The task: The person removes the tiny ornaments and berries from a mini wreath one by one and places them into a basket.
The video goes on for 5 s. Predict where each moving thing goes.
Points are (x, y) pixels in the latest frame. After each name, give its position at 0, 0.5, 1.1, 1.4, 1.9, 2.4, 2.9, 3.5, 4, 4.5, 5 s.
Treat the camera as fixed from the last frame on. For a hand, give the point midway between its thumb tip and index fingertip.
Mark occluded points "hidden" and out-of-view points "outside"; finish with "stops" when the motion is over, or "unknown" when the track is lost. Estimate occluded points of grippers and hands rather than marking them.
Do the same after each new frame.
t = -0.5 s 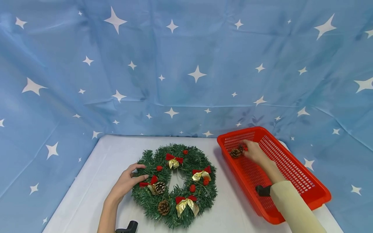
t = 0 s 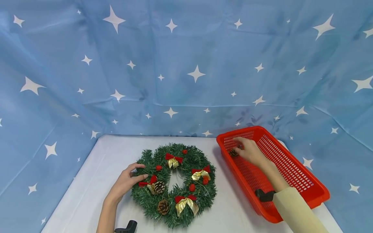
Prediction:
right hand: (236, 145) (228, 150) (222, 157) (219, 160) (214, 166) (209, 173) (200, 181) (190, 194) (185, 199) (179, 202) (172, 206)

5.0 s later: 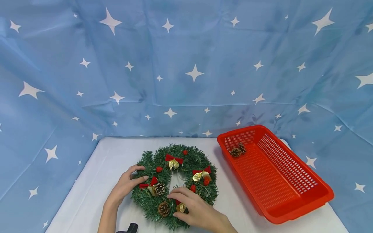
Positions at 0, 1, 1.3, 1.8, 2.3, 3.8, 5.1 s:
golden brown pine cone: (164, 209) (164, 210) (163, 208) (163, 204) (168, 196) (199, 172) (214, 165)
right hand: (173, 208) (164, 213) (163, 212) (164, 208) (169, 199) (199, 175) (215, 167)

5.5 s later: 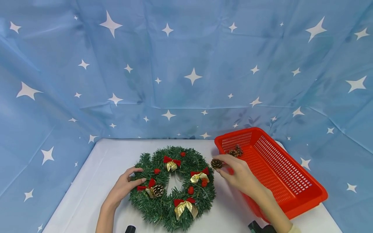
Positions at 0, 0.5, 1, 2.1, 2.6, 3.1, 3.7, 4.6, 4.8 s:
golden brown pine cone: (217, 164) (222, 160) (228, 157) (236, 151) (236, 154) (235, 156) stops
right hand: (219, 165) (224, 163) (230, 159) (237, 152) (235, 156) (234, 159) stops

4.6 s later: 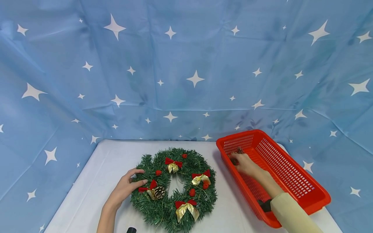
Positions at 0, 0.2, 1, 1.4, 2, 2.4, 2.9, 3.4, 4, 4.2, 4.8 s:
right hand: (235, 163) (234, 162) (236, 161) (235, 160) (230, 161) (224, 163) (219, 167) (215, 169) (206, 172) (203, 174) (190, 179)

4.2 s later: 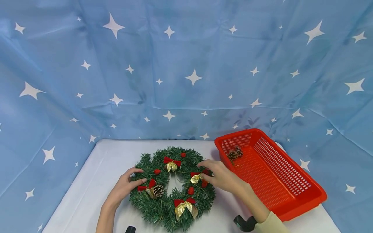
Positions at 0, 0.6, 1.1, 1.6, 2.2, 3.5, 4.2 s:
right hand: (202, 172) (189, 177) (181, 180) (174, 184) (168, 187) (158, 194) (160, 194)

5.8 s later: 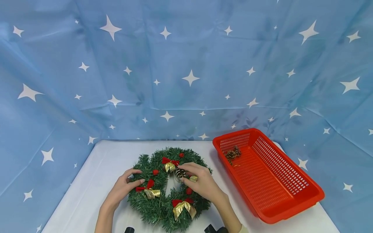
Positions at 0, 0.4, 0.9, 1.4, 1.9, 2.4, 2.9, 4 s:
white-tipped pine cone: (181, 173) (190, 167) (200, 163) (210, 162) (220, 162) (231, 156) (239, 152) (237, 158)
right hand: (181, 175) (190, 169) (199, 165) (210, 163) (220, 164) (232, 158) (240, 150) (239, 158)

